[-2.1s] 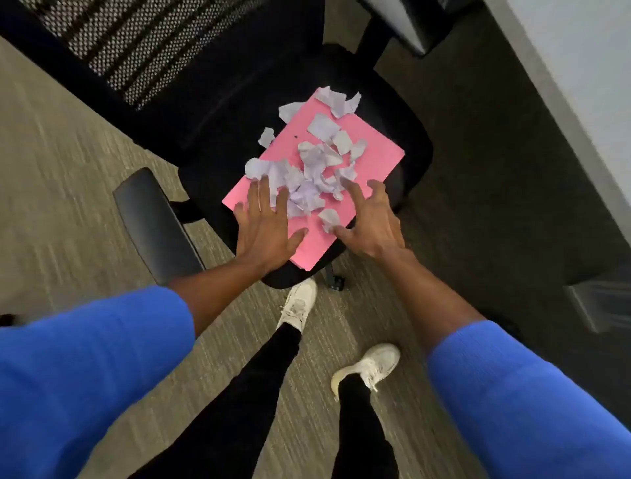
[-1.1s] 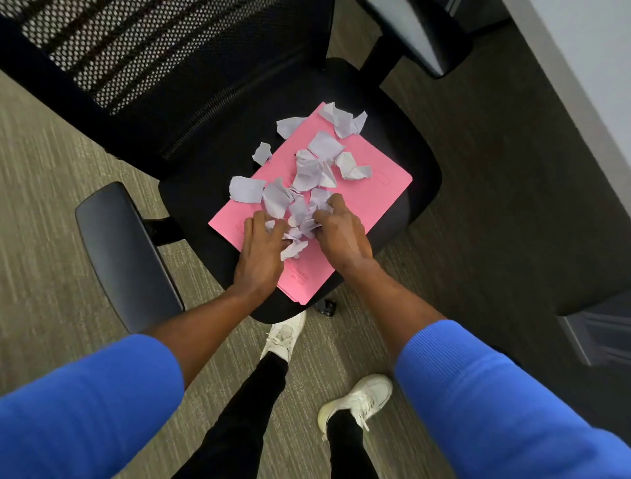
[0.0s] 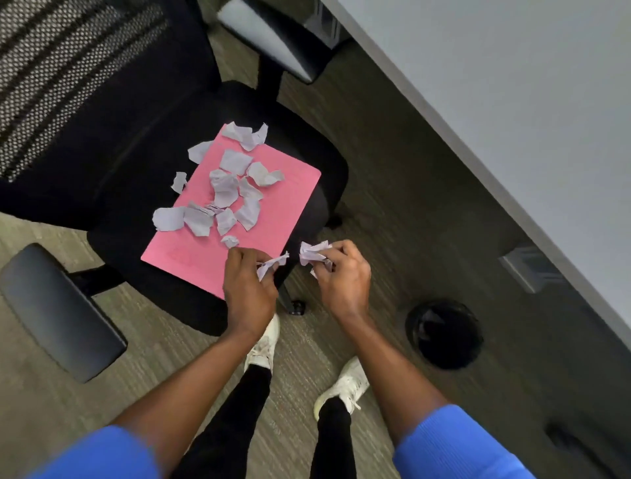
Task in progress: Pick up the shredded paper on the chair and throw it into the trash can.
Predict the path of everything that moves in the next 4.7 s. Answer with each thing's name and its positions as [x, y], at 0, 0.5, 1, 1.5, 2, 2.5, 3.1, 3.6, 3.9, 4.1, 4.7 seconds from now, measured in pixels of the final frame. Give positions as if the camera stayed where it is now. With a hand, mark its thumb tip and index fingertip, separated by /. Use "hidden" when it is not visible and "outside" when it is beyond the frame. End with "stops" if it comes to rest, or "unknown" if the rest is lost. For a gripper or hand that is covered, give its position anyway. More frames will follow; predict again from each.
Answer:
small bunch of paper scraps: [272, 264] [410, 317] [455, 343] [448, 333] hidden hidden hidden hidden hidden hidden hidden
small bunch of paper scraps: [315, 254] [445, 337] [470, 346] [448, 341] hidden hidden hidden hidden hidden hidden hidden
small bunch of paper scraps: [226, 221] [226, 221] [226, 221] [226, 221] [226, 221] [226, 221] [226, 225] [226, 230] [225, 232] [233, 240] [351, 276]
small bunch of paper scraps: [248, 211] [248, 211] [248, 211] [248, 211] [248, 211] [248, 211] [248, 209] [247, 209] [258, 217] [276, 226] [381, 293]
left hand: [270, 270]/[268, 264] [407, 318]/[403, 314] [454, 343]/[447, 333] [440, 352]/[436, 344] [334, 298]/[335, 298] [262, 263]/[212, 220] [253, 261]/[230, 210] [233, 246]/[233, 232] [222, 241]/[227, 232] [231, 249]/[238, 239] [351, 285]/[360, 280]
right hand: [318, 263]/[315, 253] [444, 344]/[444, 339] [468, 353]/[467, 353] [456, 350]/[458, 347] [380, 281]/[388, 267] [259, 221]/[275, 175] [242, 220]/[229, 173] [247, 216]/[244, 200] [257, 218]/[256, 211] [268, 229]/[270, 220] [374, 294]/[377, 288]

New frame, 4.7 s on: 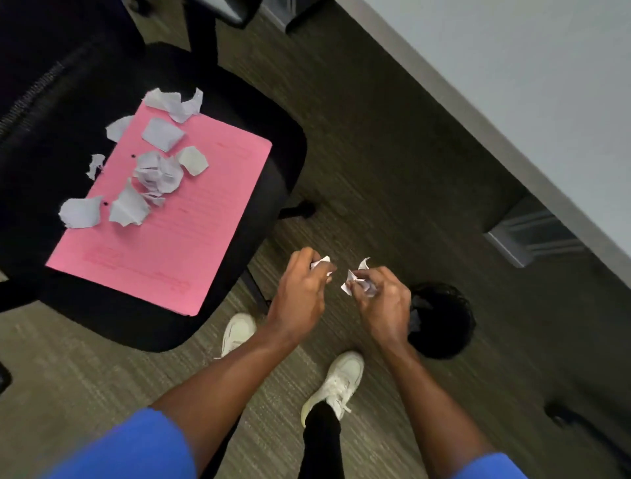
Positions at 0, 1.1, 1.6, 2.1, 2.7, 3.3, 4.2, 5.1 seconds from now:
small bunch of paper scraps: [321, 264] [446, 320] hidden hidden hidden hidden hidden hidden
small bunch of paper scraps: [359, 281] [460, 327] hidden hidden hidden hidden hidden hidden
small bunch of paper scraps: [116, 208] [116, 208] [116, 208] [116, 208] [130, 200] [148, 208] [278, 235] [451, 323]
small bunch of paper scraps: [160, 173] [160, 173] [160, 173] [160, 173] [164, 182] [179, 195] [325, 244] [468, 342]
left hand: [321, 275]/[331, 267] [466, 339]/[438, 301] [371, 304]/[363, 301] [172, 213]/[125, 195] [149, 211]/[126, 190] [134, 222]/[139, 219] [261, 253]/[265, 251] [434, 328]/[442, 316]
right hand: [350, 283]/[354, 276] [468, 335]/[473, 326] [413, 315]/[417, 289] [261, 227]/[271, 186] [148, 203]/[141, 155] [173, 207]/[168, 190] [315, 254]/[317, 244] [462, 352]/[468, 341]

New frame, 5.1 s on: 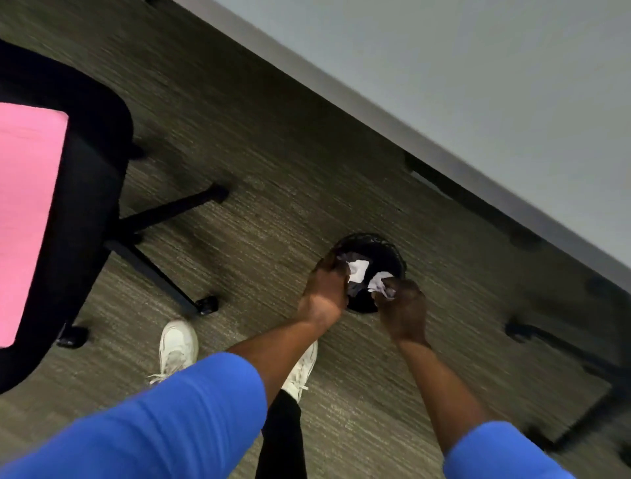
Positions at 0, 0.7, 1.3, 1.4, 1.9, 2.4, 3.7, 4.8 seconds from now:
small bunch of paper scraps: [382, 285] [354, 272] hidden hidden hidden hidden hidden hidden
small bunch of paper scraps: outside outside outside outside outside outside outside [260, 258]
small bunch of paper scraps: outside outside outside outside outside outside outside [316, 269]
left hand: [338, 280]/[347, 266] [339, 300]/[336, 285] [167, 237]/[161, 241] [109, 223]/[106, 227] outside outside outside [245, 262]/[237, 262]
right hand: [376, 297]/[381, 284] [365, 294]/[365, 275] [208, 237]/[216, 211] [170, 226]/[172, 197] outside outside outside [293, 270]/[306, 263]

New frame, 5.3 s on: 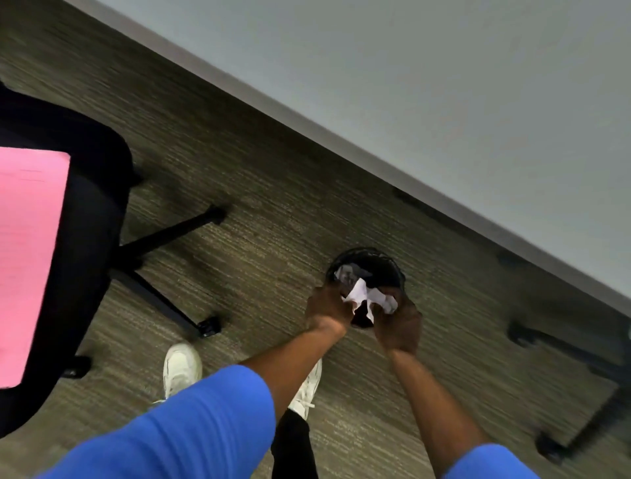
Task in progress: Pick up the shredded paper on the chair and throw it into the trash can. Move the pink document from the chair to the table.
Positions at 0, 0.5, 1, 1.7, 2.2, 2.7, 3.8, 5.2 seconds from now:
small bunch of paper scraps: [356, 293] [352, 281] [344, 284] [344, 284] hidden hidden hidden hidden
small bunch of paper scraps: [382, 301] [368, 288] [352, 290] [352, 290] hidden hidden hidden hidden
pink document folder: [25, 257] [25, 257] [25, 257] [25, 257] [25, 257] outside [28, 185] outside
left hand: [353, 301]/[346, 294] [376, 298]/[367, 277] [317, 306]/[313, 301] [102, 260]/[103, 262] outside outside outside outside
right hand: [375, 305]/[382, 295] [380, 303]/[390, 277] [351, 304]/[358, 286] [163, 277]/[159, 248] [19, 251]/[59, 242] [21, 296]/[28, 257] [130, 240]/[243, 105] outside

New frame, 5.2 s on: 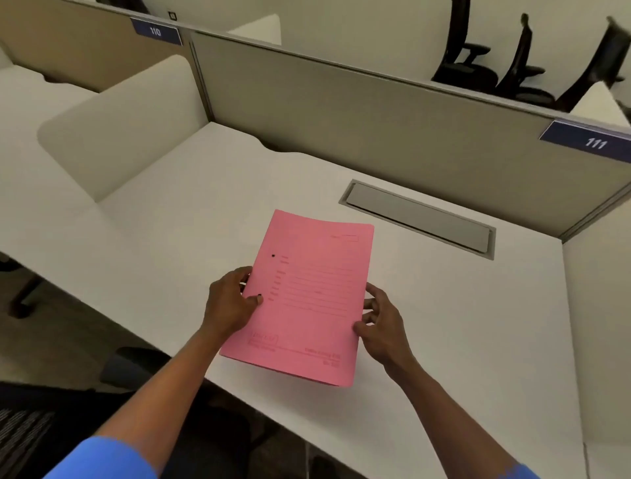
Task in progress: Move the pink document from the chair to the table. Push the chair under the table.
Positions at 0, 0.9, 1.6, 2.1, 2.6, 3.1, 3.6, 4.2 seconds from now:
pink document folder: [306, 295] [303, 203] [310, 192] [311, 192] [305, 190] stops
left hand: [260, 296]/[251, 267] [272, 203]/[266, 189] [286, 185]/[281, 177] [291, 193]/[279, 176] [282, 203]/[277, 209] [251, 299]/[243, 309] [231, 436]/[224, 447] outside
right hand: [357, 324]/[363, 285] [331, 226]/[338, 196] [325, 209]/[333, 198] [325, 208]/[330, 203] [330, 243]/[337, 229] [320, 326]/[322, 313] [315, 426]/[316, 412] outside

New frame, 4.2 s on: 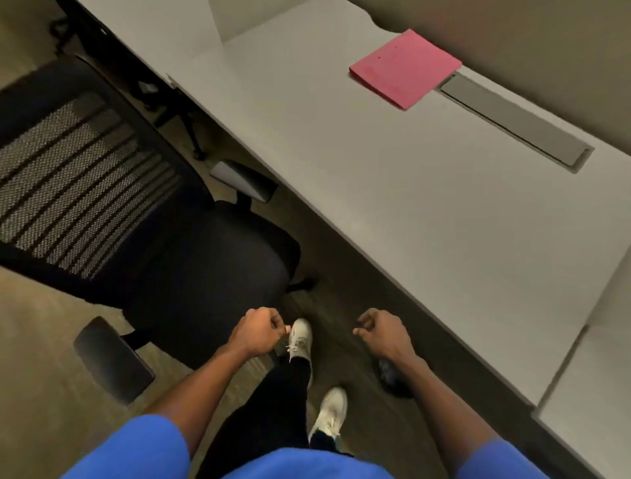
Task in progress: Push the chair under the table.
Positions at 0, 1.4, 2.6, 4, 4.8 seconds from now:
black mesh office chair: [173, 257] [164, 255] [197, 255] [250, 268] [261, 281]
left hand: [290, 327]/[281, 332] outside [20, 256]/[28, 249] [66, 280]/[78, 202] [91, 249]/[115, 183]
right hand: [354, 330]/[357, 322] [77, 392]/[114, 346] [164, 397]/[167, 351] [115, 347]/[143, 307] [131, 359]/[150, 361]

